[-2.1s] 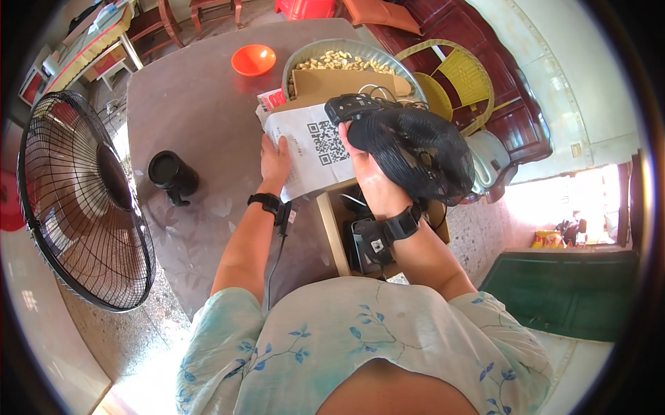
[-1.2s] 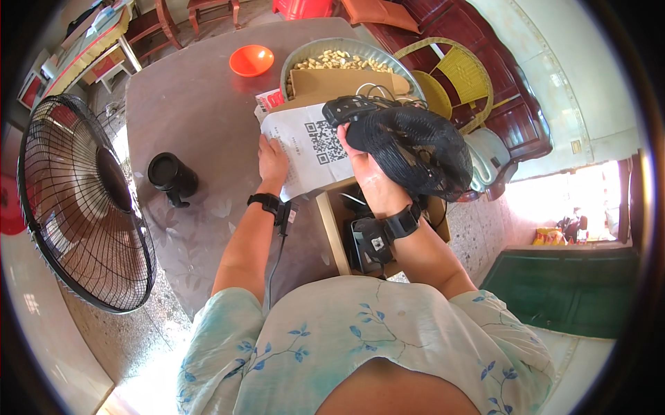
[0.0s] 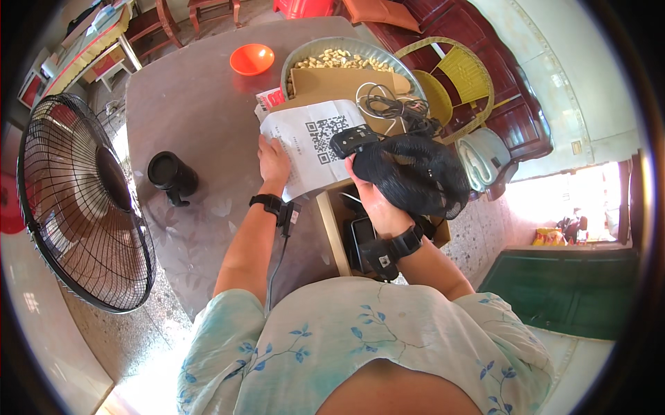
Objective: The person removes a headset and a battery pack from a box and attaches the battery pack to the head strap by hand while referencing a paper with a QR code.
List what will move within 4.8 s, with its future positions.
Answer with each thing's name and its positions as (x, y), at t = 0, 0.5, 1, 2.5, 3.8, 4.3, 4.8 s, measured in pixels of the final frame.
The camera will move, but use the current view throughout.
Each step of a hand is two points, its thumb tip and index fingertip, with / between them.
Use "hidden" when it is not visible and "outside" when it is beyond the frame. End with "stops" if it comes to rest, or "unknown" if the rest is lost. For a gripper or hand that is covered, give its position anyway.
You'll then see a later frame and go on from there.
black mesh headset with camera: (405, 171) (404, 174) (400, 168) (394, 151) (380, 168) (357, 163) (334, 162)
white paper with QR code: (314, 147) hidden hidden (315, 149) (330, 140) (303, 129) (326, 128)
right hand: (381, 150)/(375, 148) (377, 152)/(373, 151) (376, 143)/(369, 141) (361, 125)/(357, 124) (337, 144)/(343, 143) (308, 152)/(305, 139) (287, 174)/(286, 167)

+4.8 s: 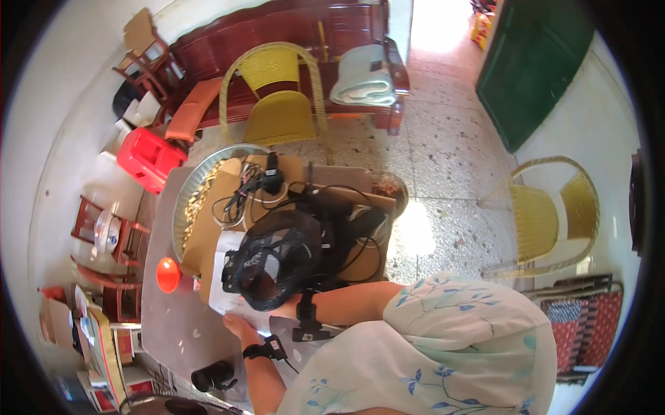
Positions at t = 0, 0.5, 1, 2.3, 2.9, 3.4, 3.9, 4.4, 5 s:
black mesh headset with camera: (275, 259) (265, 262) (290, 252) (268, 253) (270, 262) (260, 284) (270, 302) (287, 295) (277, 293)
white paper with QR code: (226, 275) (221, 270) (242, 279) (232, 267) stops
left hand: (226, 310)/(229, 305) (223, 308)/(230, 303) (226, 306)/(222, 312) (245, 292)/(223, 284) (243, 290)/(221, 282) (227, 295)/(220, 282) (208, 291)/(220, 279) (234, 289)/(219, 279) (240, 291)/(217, 279)
right hand: (261, 305)/(257, 300) (260, 307)/(257, 303) (251, 285)/(253, 277) (251, 280)/(240, 274) (302, 212)/(296, 201) (279, 254)/(273, 261) (322, 265)/(318, 265) (370, 255)/(361, 257) (238, 265)/(247, 276)

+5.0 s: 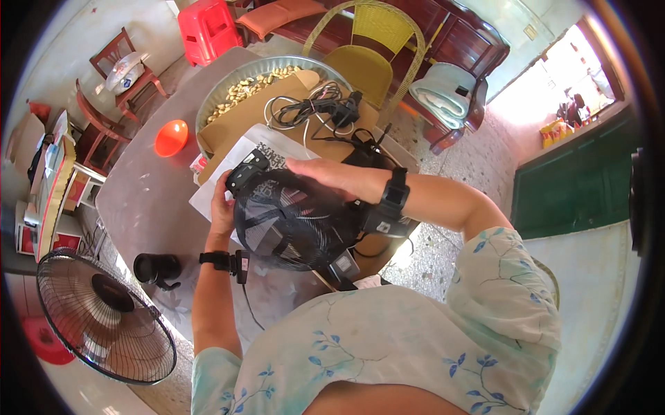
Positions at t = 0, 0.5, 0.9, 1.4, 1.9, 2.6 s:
black mesh headset with camera: (291, 216) (285, 216) (309, 210) (305, 213) (308, 202) (316, 207)
white paper with QR code: (249, 161) (249, 161) (242, 180) (246, 183) (246, 189) (249, 193)
left hand: (245, 193)/(230, 168) (244, 192)/(227, 168) (239, 204)/(221, 182) (233, 207)/(212, 201) (228, 214)/(208, 208) (227, 218)/(208, 209)
right hand: (287, 164)/(280, 182) (283, 178)/(279, 187) (308, 155)/(303, 165) (315, 159)/(303, 163) (324, 140)/(308, 146) (331, 164)/(314, 163)

